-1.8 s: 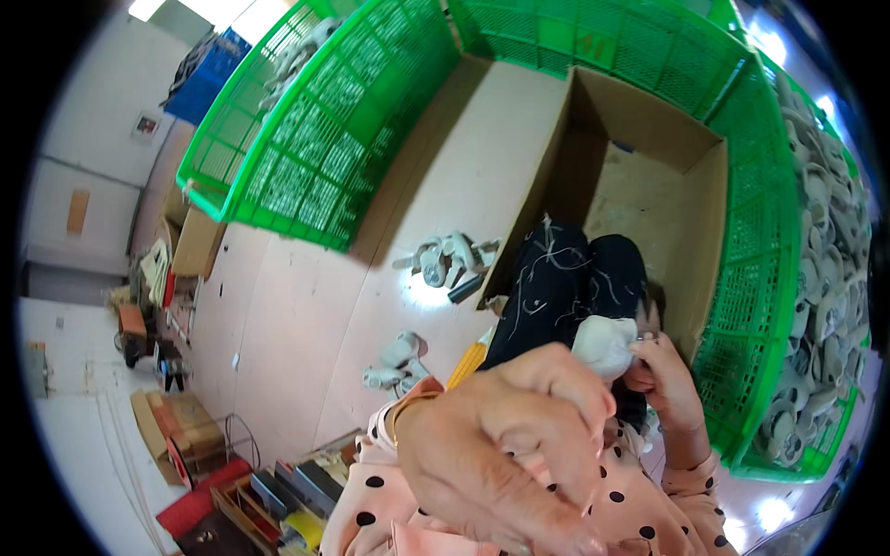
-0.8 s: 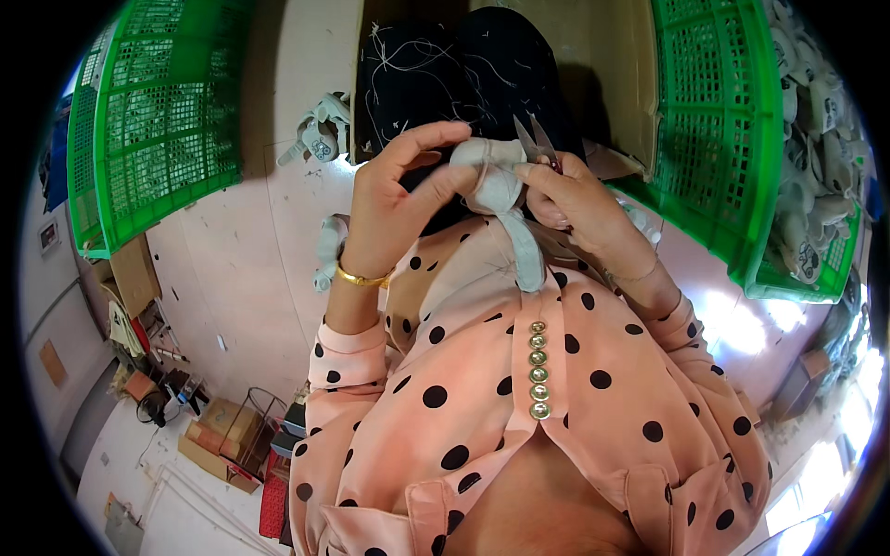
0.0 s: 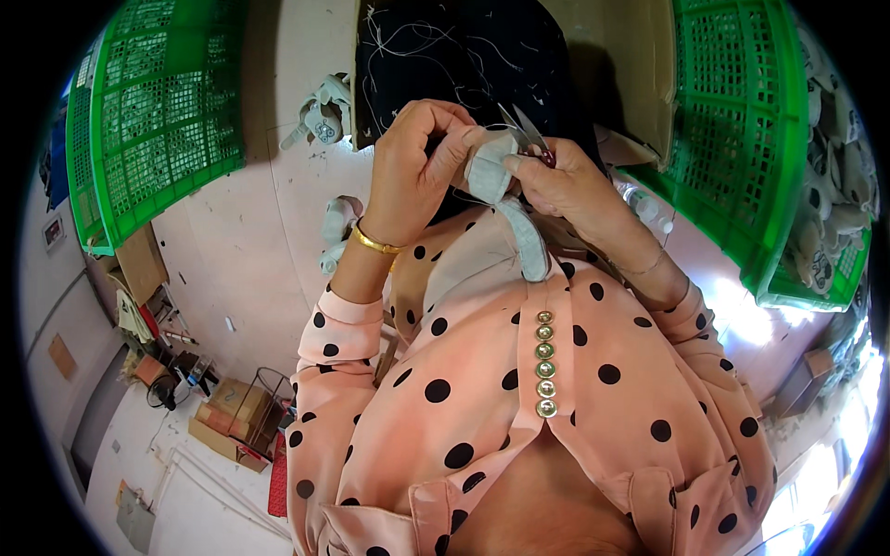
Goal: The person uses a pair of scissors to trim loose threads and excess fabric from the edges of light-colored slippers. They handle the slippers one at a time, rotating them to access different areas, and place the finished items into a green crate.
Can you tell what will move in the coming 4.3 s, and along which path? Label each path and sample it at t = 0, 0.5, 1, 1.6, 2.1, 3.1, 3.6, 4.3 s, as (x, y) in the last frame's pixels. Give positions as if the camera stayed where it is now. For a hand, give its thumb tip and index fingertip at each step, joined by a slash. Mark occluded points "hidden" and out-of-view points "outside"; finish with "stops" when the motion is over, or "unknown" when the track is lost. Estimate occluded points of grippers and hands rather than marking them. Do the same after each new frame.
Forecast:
light gray fabric slipper with strap: (489, 167) (484, 164) (488, 171) (518, 171) (533, 168) (522, 170) (522, 168) (515, 171)
small thread-snipping scissors: (534, 140) (524, 147) (508, 140) (550, 133) (573, 128) (555, 130) stops
left hand: (471, 130)/(457, 134) (458, 116)/(449, 125) (449, 110)/(454, 117) (519, 171)/(532, 129) (512, 160)/(504, 143) (496, 153)/(498, 150) (503, 157)/(494, 141) (474, 156)/(477, 150)
right hand: (510, 166)/(499, 182) (504, 169)/(550, 151) (494, 158)/(547, 149) (527, 162)/(531, 112) (537, 149)/(539, 116) (531, 147)/(530, 119) stops

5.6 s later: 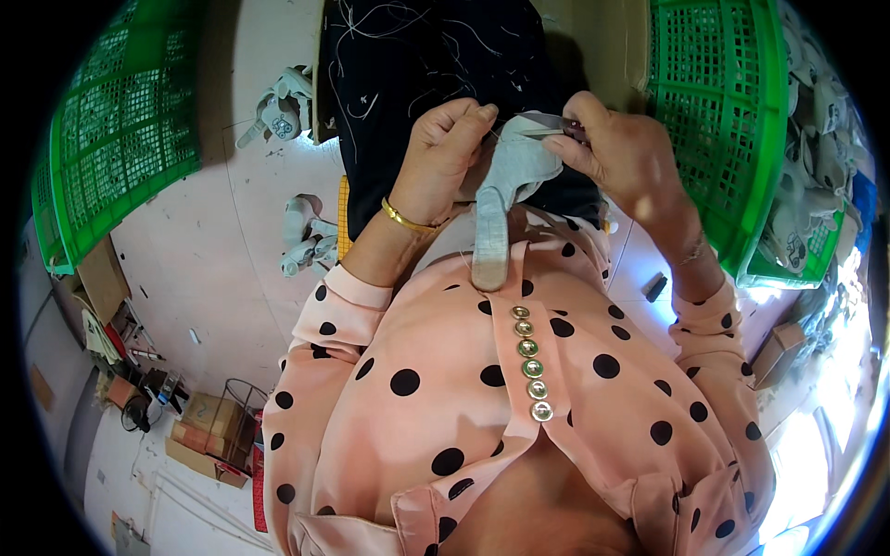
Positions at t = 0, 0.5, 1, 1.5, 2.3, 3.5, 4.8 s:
light gray fabric slipper with strap: (517, 164) (509, 176) (494, 142) (503, 172) (493, 189) (485, 183) (482, 194)
small thread-snipping scissors: (560, 128) (519, 136) (502, 74) (581, 119) (528, 71) (499, 138) (499, 127)
left hand: (498, 110)/(477, 146) (488, 114)/(475, 150) (457, 198)/(512, 173) (488, 173)/(480, 161) (468, 147)/(461, 133) (435, 136)/(437, 138) (446, 182)/(428, 150)
right hand: (543, 149)/(578, 127) (525, 151)/(563, 136) (476, 91)/(525, 84) (539, 137)/(525, 98) (502, 81)/(509, 107) (487, 149)/(534, 139) (471, 139)/(488, 165)

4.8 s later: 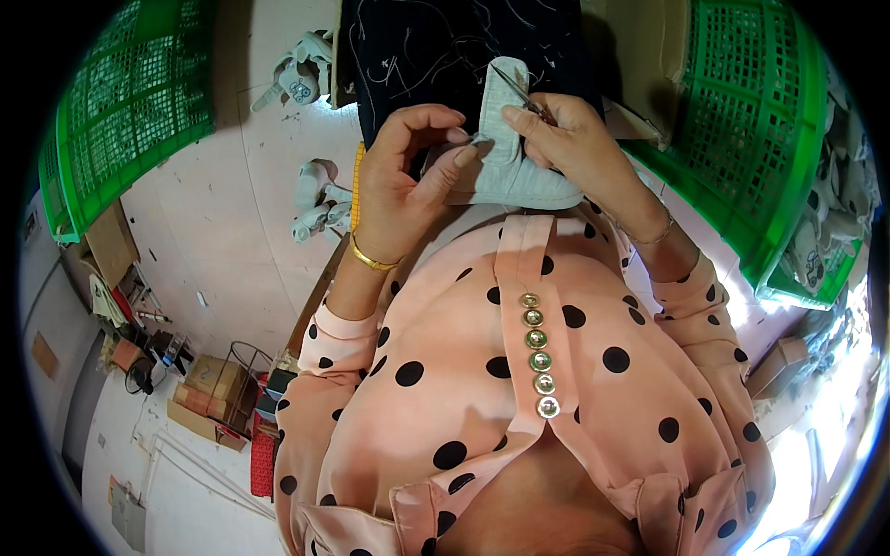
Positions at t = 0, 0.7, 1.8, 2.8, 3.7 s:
small thread-snipping scissors: (531, 103) (533, 110) (520, 99) (552, 160) (537, 60)
left hand: (473, 154)/(455, 120) (476, 130)/(464, 129) (494, 184)/(490, 163) (495, 166)/(486, 162) (485, 188)/(476, 183)
right hand: (501, 112)/(516, 141) (511, 129)/(552, 119) (492, 117)/(509, 125) (542, 177)/(589, 167) (519, 65)/(531, 73)

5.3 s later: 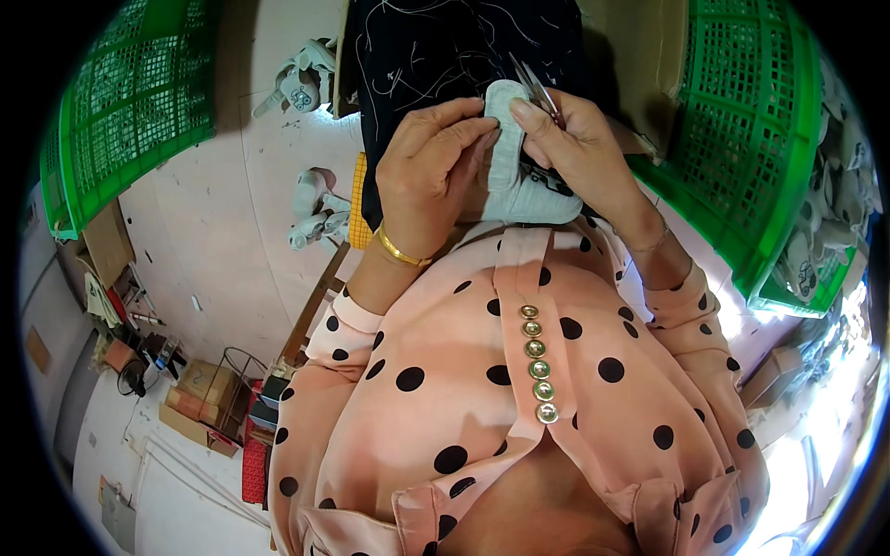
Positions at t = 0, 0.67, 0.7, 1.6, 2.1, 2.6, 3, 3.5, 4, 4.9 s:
small thread-snipping scissors: (542, 99) (551, 109) (551, 108) (558, 79) (563, 108) (609, 90) (550, 113) (552, 99) (552, 123) (556, 123)
left hand: (492, 138)/(487, 120) (501, 120)/(483, 104) (504, 122)/(486, 105) (485, 118)/(472, 112) (506, 117)/(494, 99) (492, 97)/(498, 113) (483, 99)/(483, 128) (478, 104)/(484, 127) unknown
right hand: (511, 106)/(508, 130) (542, 125)/(592, 119) (543, 124)/(592, 118) (549, 104)/(578, 108) (531, 111)/(547, 113) (600, 93)/(621, 94) (531, 129)/(585, 133) (533, 116)/(582, 120) (535, 142)/(591, 136) (544, 138)/(592, 133)

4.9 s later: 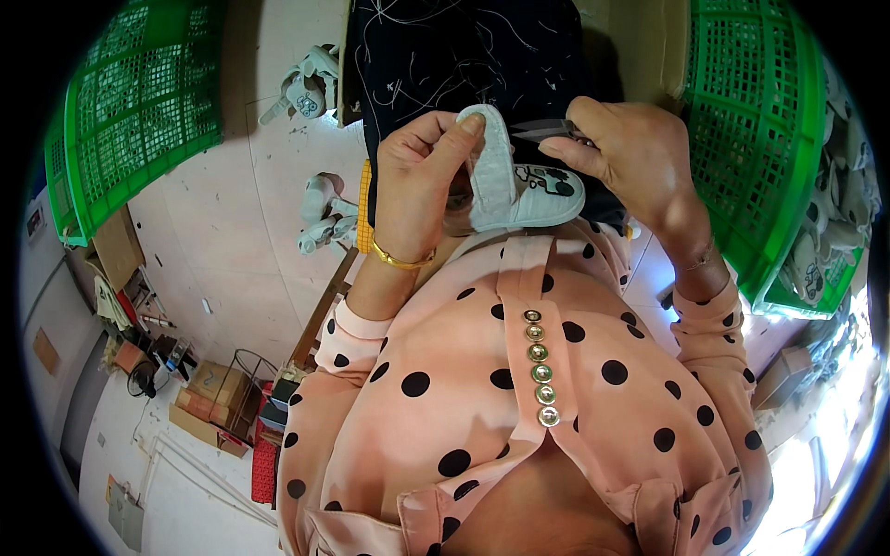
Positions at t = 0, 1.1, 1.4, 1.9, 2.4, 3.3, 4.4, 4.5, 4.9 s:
light gray fabric slipper with strap: (508, 193) (509, 197) (516, 194) (515, 195) (524, 196) (526, 187) (506, 176) (507, 179) (514, 181)
small thread-snipping scissors: (556, 129) (536, 134) (561, 111) (582, 65) (543, 124) (594, 79) (573, 68) (565, 82) (562, 72)
left hand: (475, 121)/(482, 138) (475, 125)/(491, 145) (486, 127)/(494, 158) (483, 130)/(488, 157) (498, 142)/(503, 158) (541, 175)/(524, 143) (471, 111)/(474, 108) (466, 110)/(469, 109) (489, 121)/(499, 99)
right hand: (545, 145)/(594, 138) (507, 169)/(537, 114) (525, 129)/(553, 91) (575, 78)/(587, 69) (518, 143)/(531, 119) (562, 104)/(537, 115) (546, 82)/(574, 75) (533, 86)/(546, 91) (533, 79)/(536, 110)

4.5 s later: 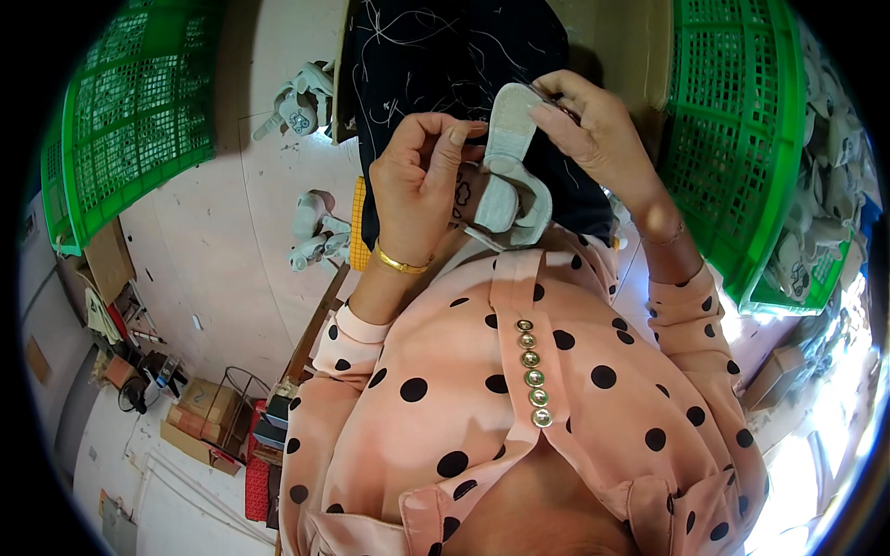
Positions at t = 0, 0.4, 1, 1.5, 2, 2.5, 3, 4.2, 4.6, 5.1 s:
small thread-snipping scissors: (555, 100) (552, 90) (548, 87) (556, 92) (556, 124) (557, 124) (551, 126) (525, 109) (548, 104) (536, 114)
left hand: (461, 128)/(464, 127) (483, 138)/(493, 117) (498, 134)/(492, 119) (509, 150)/(507, 133) (503, 145)/(510, 141) (501, 150)/(511, 144) (509, 155)/(515, 151) (493, 135)/(490, 117) (421, 75)/(413, 77) (508, 130)/(491, 123)
right hand: (524, 104)/(537, 109) (525, 98)/(527, 127) (518, 100)/(521, 134) (524, 104)/(521, 130) (541, 139)/(595, 133) (544, 142)/(593, 133) (540, 141)/(592, 132) (506, 112)/(505, 125) (522, 104)/(531, 129) (517, 118)/(517, 117)

